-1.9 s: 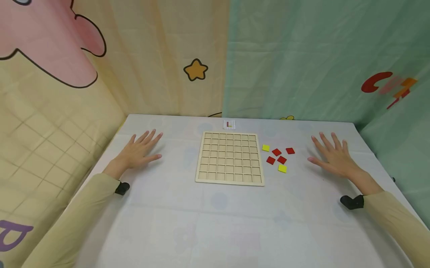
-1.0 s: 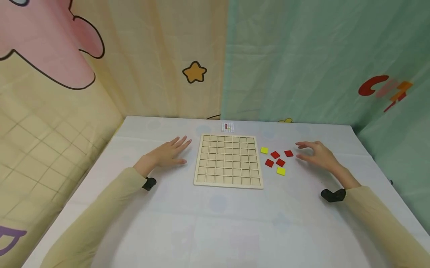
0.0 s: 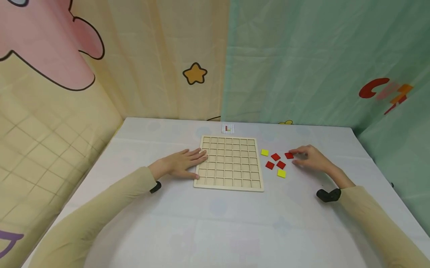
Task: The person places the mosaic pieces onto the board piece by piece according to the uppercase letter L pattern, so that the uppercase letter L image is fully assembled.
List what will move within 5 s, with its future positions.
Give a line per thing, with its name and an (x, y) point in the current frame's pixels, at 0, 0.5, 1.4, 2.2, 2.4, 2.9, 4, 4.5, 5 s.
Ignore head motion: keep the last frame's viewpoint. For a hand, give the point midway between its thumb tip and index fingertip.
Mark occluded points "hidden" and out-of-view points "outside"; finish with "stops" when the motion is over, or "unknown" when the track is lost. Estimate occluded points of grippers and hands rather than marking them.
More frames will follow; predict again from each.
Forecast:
red square mosaic tile: (289, 156) (289, 156) (286, 150) (259, 144) (252, 143) (236, 142) (221, 145) stops
right hand: (292, 157) (291, 156) (289, 152) (259, 145) (253, 145) (236, 143) (220, 146) (221, 146) (223, 143)

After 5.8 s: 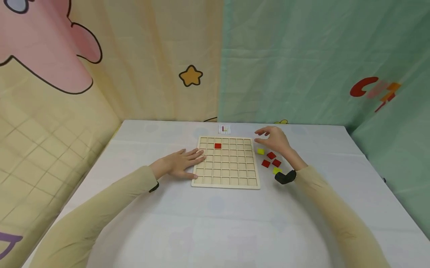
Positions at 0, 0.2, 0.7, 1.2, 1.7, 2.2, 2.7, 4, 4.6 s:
red square mosaic tile: (271, 155) (271, 155) (271, 155) (271, 155) (271, 155) (271, 152) (259, 149) (220, 150) (218, 151)
right hand: (254, 137) (263, 139) (274, 152) (274, 157) (273, 157) (272, 155) (260, 151) (219, 151) (217, 152)

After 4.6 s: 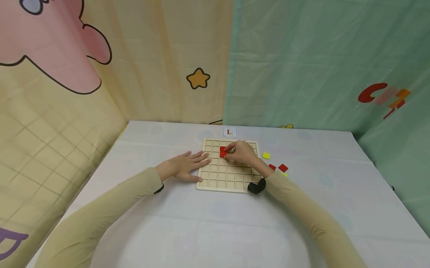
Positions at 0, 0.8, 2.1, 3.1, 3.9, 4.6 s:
red square mosaic tile: (272, 167) (272, 167) (272, 167) (272, 168) (271, 166) (259, 159)
right hand: (223, 155) (223, 154) (268, 155) (273, 170) (272, 169) (259, 160)

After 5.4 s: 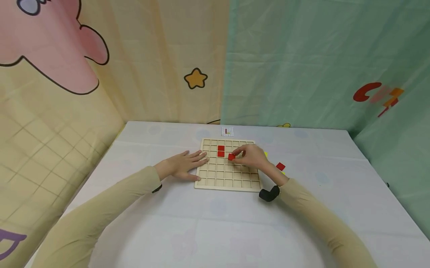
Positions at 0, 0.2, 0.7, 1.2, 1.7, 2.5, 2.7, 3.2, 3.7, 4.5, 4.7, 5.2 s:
red square mosaic tile: (232, 157) (227, 158) (221, 159) stops
red square mosaic tile: (280, 166) (280, 166) (280, 166) (280, 166) (280, 166) (280, 166) (280, 166) (280, 166) (280, 166) (281, 166) (280, 165) (272, 159)
right hand: (231, 158) (226, 159) (221, 160) (220, 161) (220, 161) (242, 153) (253, 152) (275, 157) (281, 166) (282, 168) (281, 168) (273, 162)

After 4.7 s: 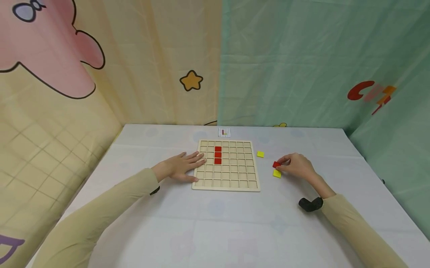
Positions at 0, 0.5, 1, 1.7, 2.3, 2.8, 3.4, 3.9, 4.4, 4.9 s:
red square mosaic tile: (276, 165) (268, 158) (253, 155) (232, 160) (220, 165) (218, 167) stops
right hand: (277, 167) (269, 161) (253, 157) (231, 161) (219, 166) (217, 168) (216, 169) (224, 163) (242, 154) (257, 153)

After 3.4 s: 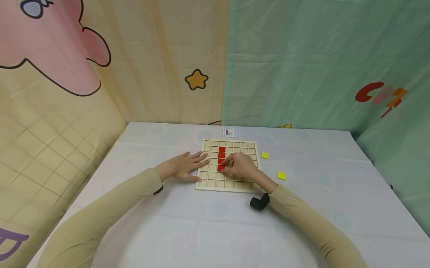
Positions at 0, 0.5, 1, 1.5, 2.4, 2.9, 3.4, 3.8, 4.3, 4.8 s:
yellow square mosaic tile: (265, 156) (265, 156) (265, 156) (265, 156) (265, 155) (264, 155) (261, 156) (254, 160) (241, 164) (232, 166)
right hand: (220, 169) (228, 163) (246, 154) (262, 154) (266, 156) (266, 156) (262, 158) (254, 163) (242, 166) (233, 168)

